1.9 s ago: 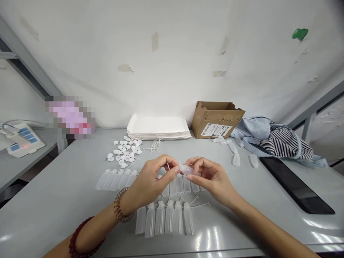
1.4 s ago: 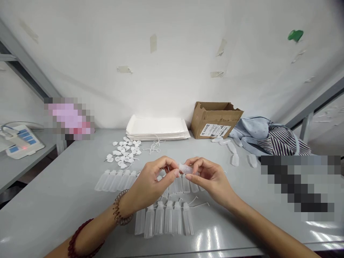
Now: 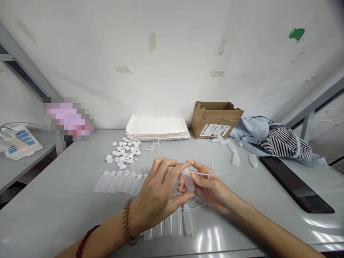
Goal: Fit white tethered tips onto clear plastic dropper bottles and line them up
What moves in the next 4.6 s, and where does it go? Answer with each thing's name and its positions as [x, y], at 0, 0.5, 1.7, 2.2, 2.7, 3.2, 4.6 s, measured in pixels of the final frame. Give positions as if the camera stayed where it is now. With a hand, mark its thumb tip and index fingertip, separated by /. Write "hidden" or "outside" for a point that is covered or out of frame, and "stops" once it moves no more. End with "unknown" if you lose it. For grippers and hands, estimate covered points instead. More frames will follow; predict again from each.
clear plastic dropper bottle: [188, 181] [187, 185] [196, 225] [193, 221] [197, 221] [194, 219] [195, 219]
white tethered tip: [190, 171] [188, 174] [197, 206] stops
left hand: [191, 192]/[189, 165] [186, 191]/[189, 173] [197, 237]/[193, 216] [195, 233]/[189, 215] [198, 237]/[191, 215] [197, 234]/[189, 213] [151, 154]/[150, 158]
right hand: [191, 174]/[187, 168] [192, 190]/[192, 170] [208, 202]/[205, 211] [203, 207]/[202, 211] [203, 208]/[199, 211] [202, 205]/[198, 207] [234, 155]/[231, 155]

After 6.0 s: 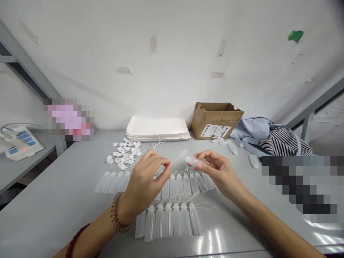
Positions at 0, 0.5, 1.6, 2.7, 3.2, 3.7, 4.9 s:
clear plastic dropper bottle: [197, 162] [196, 163] [190, 170] [188, 182] [191, 187] [189, 187] [202, 220]
white tethered tip: [178, 159] [182, 162] [185, 173] [185, 183] [186, 174] [187, 173] [206, 206]
left hand: [168, 165]/[173, 169] [172, 170]/[176, 174] [181, 188]/[186, 189] [180, 180]/[186, 176] [183, 181]/[185, 175] [188, 195]/[191, 173] [203, 234]/[201, 215]
right hand: [197, 165]/[200, 161] [198, 165]/[200, 162] [195, 172]/[199, 174] [192, 177]/[194, 181] [193, 179]/[189, 173] [192, 178]/[188, 171] [223, 207]/[219, 213]

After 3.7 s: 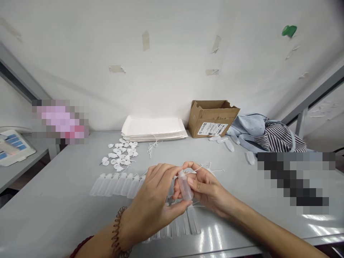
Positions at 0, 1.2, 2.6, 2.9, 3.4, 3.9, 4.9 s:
clear plastic dropper bottle: [185, 187] [200, 219] stops
white tethered tip: [184, 172] [205, 205] [204, 203] [202, 204] stops
left hand: [184, 195]/[187, 172] [201, 232]/[198, 213] [207, 237]/[197, 216] [204, 235]/[193, 219] [204, 233]/[195, 217] [189, 209]/[181, 194] [152, 145]/[150, 141]
right hand: [188, 178]/[184, 171] [220, 205]/[216, 211] [216, 188]/[224, 195] [210, 210]/[206, 206] [209, 218]/[202, 214] [206, 171]/[209, 178] [231, 144]/[231, 140]

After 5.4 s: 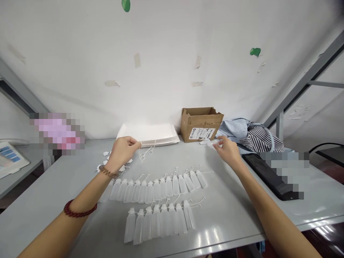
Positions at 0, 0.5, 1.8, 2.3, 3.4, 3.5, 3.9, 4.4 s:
clear plastic dropper bottle: [216, 143] [175, 168] [172, 172] [173, 170] [176, 182] [176, 181] [179, 179] [177, 183]
white tethered tip: [144, 146] [162, 169] [164, 172] [168, 171] [172, 185] [173, 183] [181, 177] [181, 181]
left hand: [139, 144]/[139, 148] [163, 166]/[164, 169] [163, 168]/[164, 176] [165, 169]/[171, 171] [173, 178]/[170, 187] [171, 174]/[169, 187] [176, 188]/[181, 170] [176, 188]/[180, 170]
right hand: [214, 144]/[214, 139] [177, 170]/[179, 168] [176, 175]/[178, 172] [178, 173]/[180, 170] [176, 175]/[176, 175] [177, 172]/[176, 172] [178, 169]/[174, 170] [175, 172]/[170, 177]

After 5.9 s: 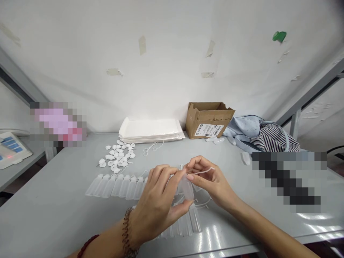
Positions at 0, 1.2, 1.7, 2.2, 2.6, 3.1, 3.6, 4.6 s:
clear plastic dropper bottle: [187, 188] [205, 218] [202, 218] [202, 219] [202, 218] [204, 218] [203, 217] [202, 215]
white tethered tip: [191, 173] [206, 203] [205, 202] [206, 200] [204, 200] [203, 202] stops
left hand: [187, 195]/[190, 172] [209, 235]/[199, 214] [208, 232]/[196, 213] [208, 234]/[196, 215] [209, 234]/[197, 212] [210, 232]/[197, 211] [209, 231]/[196, 209] [137, 148]/[139, 151]
right hand: [188, 174]/[190, 170] [217, 203]/[215, 207] [219, 203]/[215, 206] [225, 202]/[230, 202] [213, 200]/[206, 208] [213, 202]/[211, 212] [210, 203]/[205, 206] [243, 152]/[244, 149]

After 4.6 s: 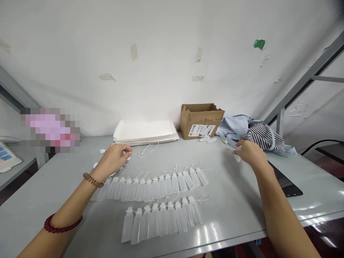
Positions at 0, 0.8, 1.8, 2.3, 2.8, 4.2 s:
clear plastic dropper bottle: [238, 156] [201, 148] [175, 172] [173, 181] [177, 178] [204, 214]
white tethered tip: hidden [143, 151] [165, 164] [172, 174] [182, 168] [206, 197]
left hand: [132, 151]/[134, 153] [144, 160]/[144, 164] [164, 177]/[167, 174] [167, 179]/[174, 176] [181, 187]/[180, 166] [213, 228]/[197, 208]
right hand: [234, 150]/[235, 148] [196, 155]/[195, 148] [178, 175]/[178, 171] [176, 187]/[175, 179] [177, 181]/[173, 172] [218, 198]/[215, 197]

